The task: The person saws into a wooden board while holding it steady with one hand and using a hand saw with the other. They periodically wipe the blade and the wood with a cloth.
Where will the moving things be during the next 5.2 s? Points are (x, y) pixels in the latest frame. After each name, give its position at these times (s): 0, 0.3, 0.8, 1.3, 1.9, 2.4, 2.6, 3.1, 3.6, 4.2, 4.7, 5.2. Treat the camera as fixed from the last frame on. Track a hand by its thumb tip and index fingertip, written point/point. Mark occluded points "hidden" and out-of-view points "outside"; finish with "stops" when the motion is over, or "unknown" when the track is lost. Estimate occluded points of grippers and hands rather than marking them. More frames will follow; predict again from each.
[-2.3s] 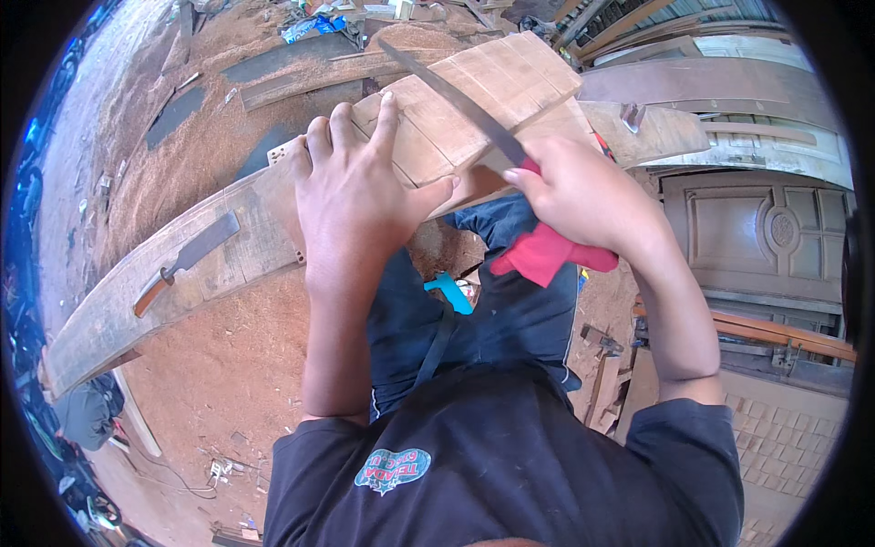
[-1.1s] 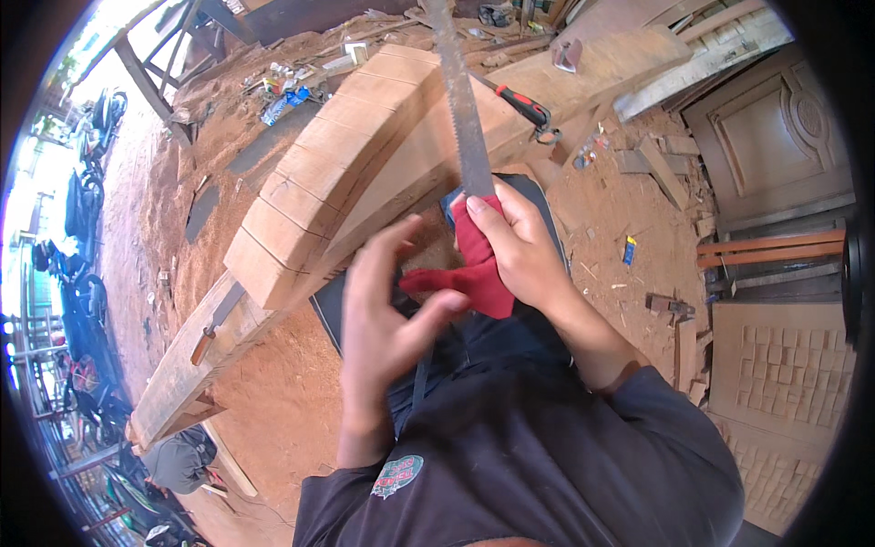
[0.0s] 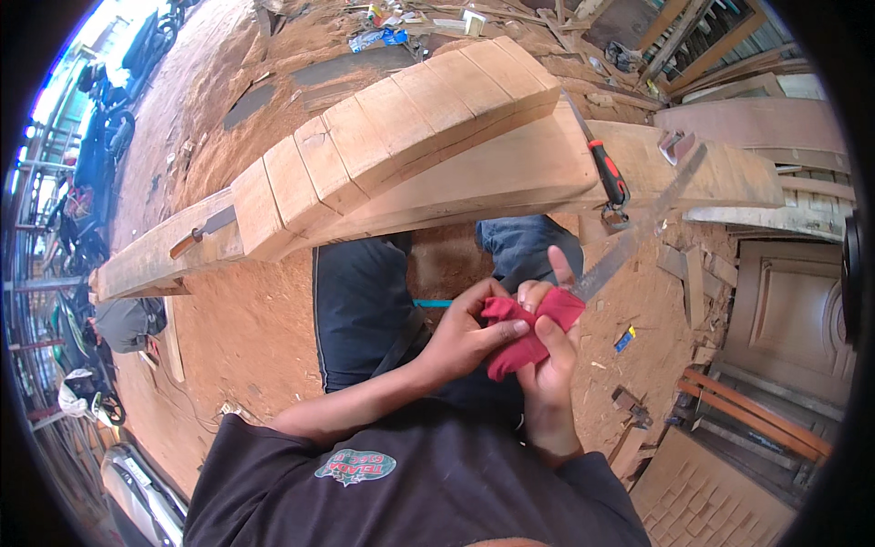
long narrow hand saw: (622, 249) (651, 272) (678, 319) (662, 315) (635, 309) (620, 328) (510, 288) (504, 248) (475, 214) (470, 205) (467, 210) (435, 193)
red cloth: (533, 328) (548, 338) (586, 354) (567, 345) (546, 353) (536, 398) (496, 412) (521, 390) (513, 356) (508, 340) (507, 343) (474, 316)
wooden block with saw cuts: (383, 139) (383, 139) (383, 139) (383, 139) (383, 139) (383, 139) (389, 128) (402, 122) (407, 142) (406, 138) (409, 140) (406, 129)
left hand: (526, 324)/(508, 313) (544, 342)/(549, 325) (592, 357)/(599, 348) (559, 342)/(560, 334) (520, 353)/(507, 357) (309, 261)/(307, 247) (318, 200)/(271, 134) (350, 205)/(293, 129) (370, 205)/(322, 125) stops
right hand: (543, 318)/(551, 250) (568, 338)/(597, 261) (620, 384)/(586, 308) (556, 350)/(554, 312) (531, 351)/(529, 330) (519, 379)/(513, 375) (489, 382)/(478, 386) (547, 340)/(508, 370) (520, 283)/(523, 356) (517, 271)/(529, 344) (513, 274)/(527, 347) (466, 243)/(495, 310)

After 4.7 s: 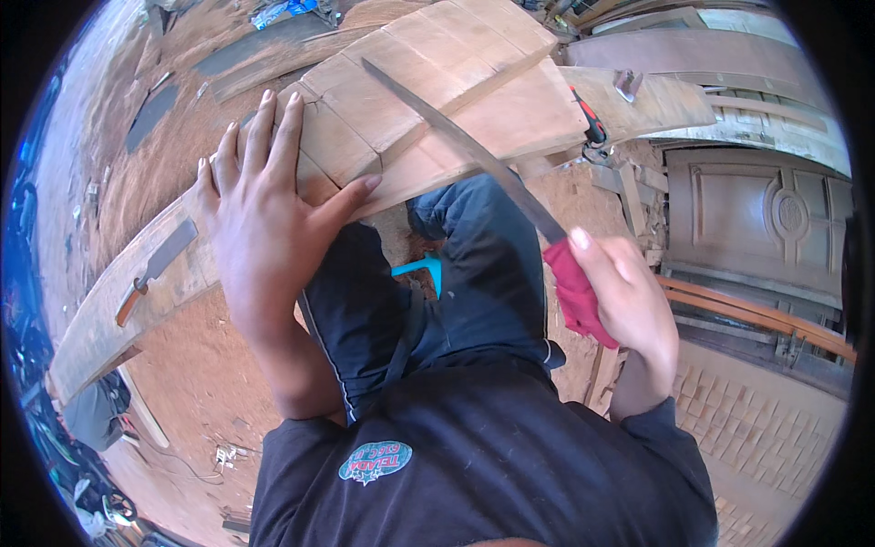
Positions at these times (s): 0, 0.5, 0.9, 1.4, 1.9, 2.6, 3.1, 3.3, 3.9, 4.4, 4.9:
long narrow hand saw: (496, 168) (464, 155) (449, 149) (452, 137) (454, 129) (458, 140) (446, 126) (443, 132) (457, 139) (416, 110) (458, 133)
red cloth: (574, 290) (538, 274) (508, 272) (507, 213) (531, 269) (538, 293) (536, 291) (510, 224) (524, 235) (550, 296) (594, 329)
wooden block with saw cuts: (391, 101) (386, 90) (381, 94) (385, 88) (387, 91) (382, 94) (376, 94) (372, 92) (367, 100) stops
left hand: (365, 183)/(288, 99) (361, 181)/(287, 98) (360, 180)/(282, 100) (371, 162)/(283, 96) (373, 163)/(305, 83) (371, 160)/(305, 82) (373, 160)/(305, 84) (371, 166)/(302, 86) (369, 168)/(287, 83) (365, 167)/(259, 95) (369, 167)/(261, 97)
right hand: (572, 226)/(584, 288) (524, 204)/(546, 262) (501, 209)/(475, 162) (503, 203)/(471, 127) (524, 215)/(483, 136) (529, 228)/(484, 147) (524, 218)/(481, 136) (517, 227)/(473, 140) (522, 238)/(484, 154) (481, 183)/(441, 105) (526, 221)/(482, 137)

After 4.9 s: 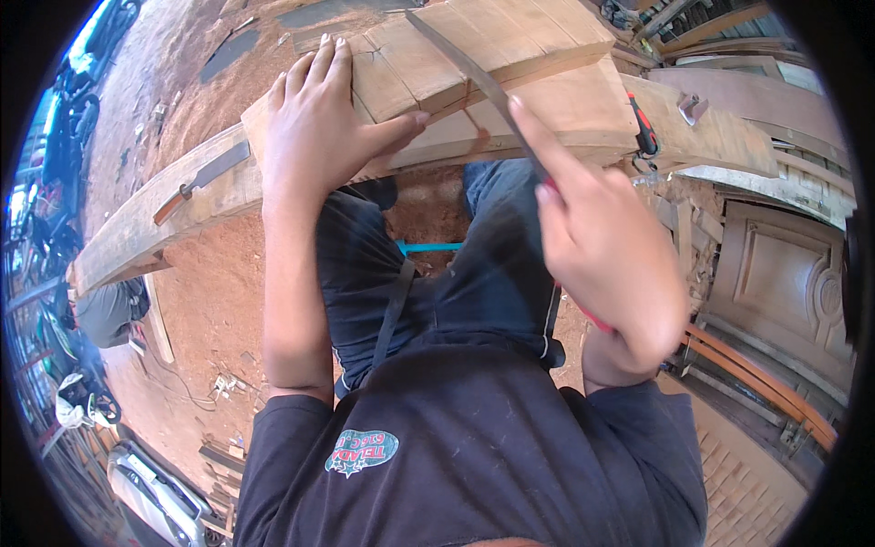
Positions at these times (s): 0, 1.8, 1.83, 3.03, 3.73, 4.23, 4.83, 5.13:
long narrow hand saw: (496, 94) (473, 72) (486, 87) (508, 94) (503, 85) (494, 81) (524, 115) (495, 95)
red cloth: (596, 320) (585, 283) (603, 306) (592, 216) (595, 224) (579, 211) (611, 270) (571, 229)
wooden block with saw cuts: (427, 60) (423, 62) (420, 60) (419, 96) (429, 89) stops
left hand: (418, 121)/(332, 43) (412, 122)/(333, 43) (412, 121)/(332, 42) (443, 158)/(355, 78) (421, 178)/(384, 79) (422, 180)/(383, 81) (414, 178)/(373, 83) (412, 177)/(373, 79)
right hand: (549, 190)/(519, 103) (542, 172)/(509, 99) (544, 177)/(516, 103) (567, 184)/(581, 169) (561, 168)/(590, 204) (546, 156)/(575, 189) (569, 192)/(601, 242) (537, 163)/(567, 192)

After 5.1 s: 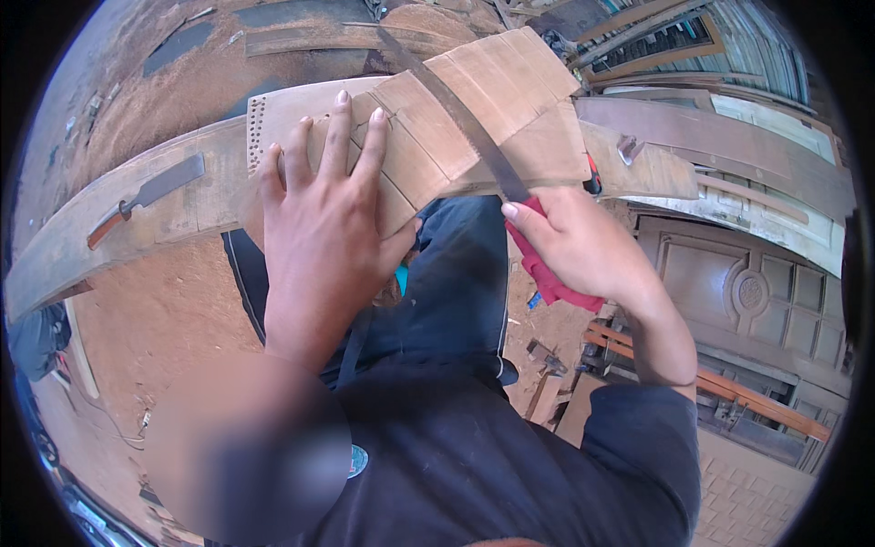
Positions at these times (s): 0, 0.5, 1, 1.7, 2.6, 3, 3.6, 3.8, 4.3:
long narrow hand saw: (483, 144) (497, 149) (539, 201) (525, 181) (540, 198) (529, 188) (511, 151) (513, 154) (534, 170)
red cloth: (543, 271) (569, 280) (604, 330) (590, 313) (597, 328) (589, 319) (583, 287) (588, 289) (605, 302)
wooden block with saw cuts: (431, 131) (427, 135) (423, 139) (428, 142) (418, 133) stops
right hand: (519, 214)/(537, 237) (540, 221)/(565, 259) (573, 269)/(591, 300) (564, 259)/(582, 284) (571, 273)/(586, 297) (561, 264)/(574, 285) (556, 237)/(575, 262) (559, 237)/(578, 263) (569, 247)/(587, 270)

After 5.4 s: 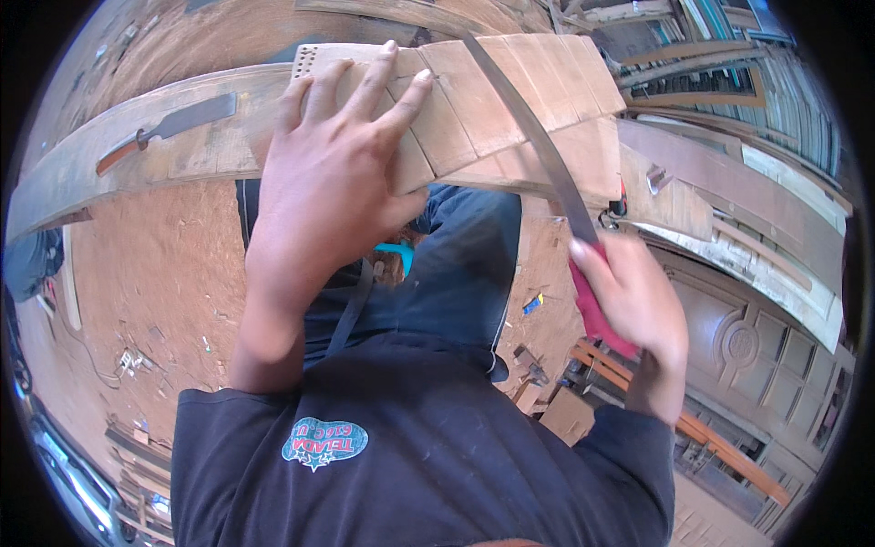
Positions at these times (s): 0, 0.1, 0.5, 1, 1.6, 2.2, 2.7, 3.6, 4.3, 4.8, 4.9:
long narrow hand saw: (548, 153) (524, 116) (526, 118) (537, 114) (529, 123) (523, 137) (516, 114) (540, 178) (515, 127) (520, 134) (540, 165)
red cloth: (592, 304) (572, 261) (573, 265) (586, 262) (577, 277) (565, 283) (553, 246) (576, 347) (561, 287) (567, 308) (580, 338)
wooden block with saw cuts: (457, 107) (452, 100) (453, 103) (456, 107) (457, 98) (472, 92) (464, 92) (473, 98) stops
left hand: (396, 180)/(427, 71) (396, 180)/(426, 69) (399, 179)/(427, 69) (404, 182)/(434, 73) (397, 173)/(423, 65) (391, 168)/(406, 62) (384, 164)/(399, 60) (393, 169)/(408, 64) (396, 174)/(409, 67) (399, 180)/(413, 69) (403, 180)/(419, 69)
right hand: (571, 238)/(581, 267) (547, 197)/(561, 231) (550, 192)/(569, 230) (564, 189)/(579, 227) (553, 204)/(574, 245) (526, 199)/(550, 239) (515, 177)/(539, 220) (549, 243)/(569, 261) (530, 189)/(550, 230) (541, 200)/(558, 241) (560, 234)/(575, 269)

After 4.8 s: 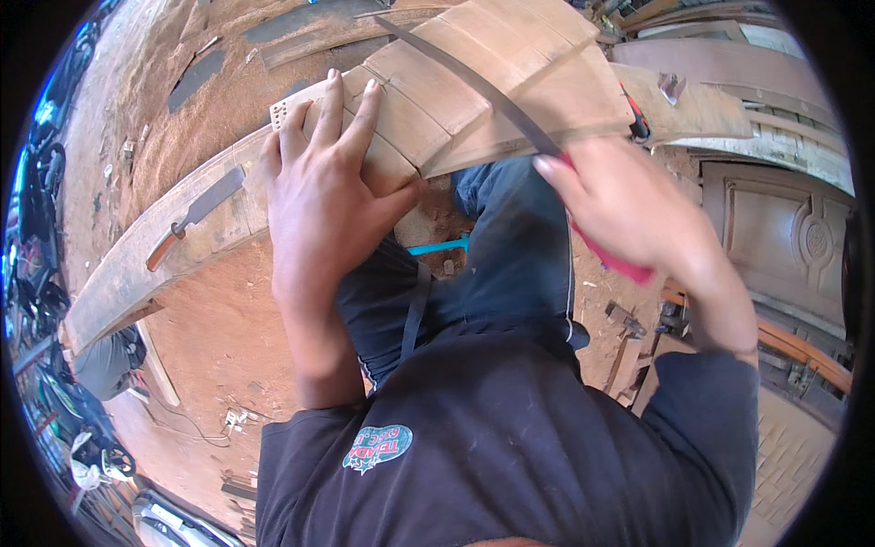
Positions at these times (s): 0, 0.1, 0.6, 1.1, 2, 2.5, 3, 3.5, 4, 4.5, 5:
long narrow hand saw: (498, 98) (530, 120) (529, 115) (512, 96) (523, 97) (488, 84) (603, 183) (624, 204) (605, 199) (615, 207) (612, 207)
red cloth: (610, 256) (632, 284) (640, 283) (620, 246) (637, 256) (605, 226) (667, 316) (569, 278) (546, 268) (555, 263) (558, 264)
left hand: (407, 184)/(372, 84) (411, 182)/(377, 81) (407, 183)/(377, 81) (406, 184)/(375, 83) (412, 182)/(380, 81) (405, 175)/(373, 80) (400, 173)/(365, 84) (382, 179)/(363, 78) (387, 175)/(348, 91) (349, 159)/(321, 102) (337, 161)/(301, 98)
right hand: (542, 154)/(581, 188) (575, 180)/(608, 212) (575, 175)/(608, 206) (553, 157)/(587, 185) (573, 160)/(604, 190) (536, 143)/(574, 170) (637, 254)/(647, 277) (572, 259)/(580, 242) (557, 249)/(559, 236) (571, 250)/(570, 236) (572, 254)/(579, 236)

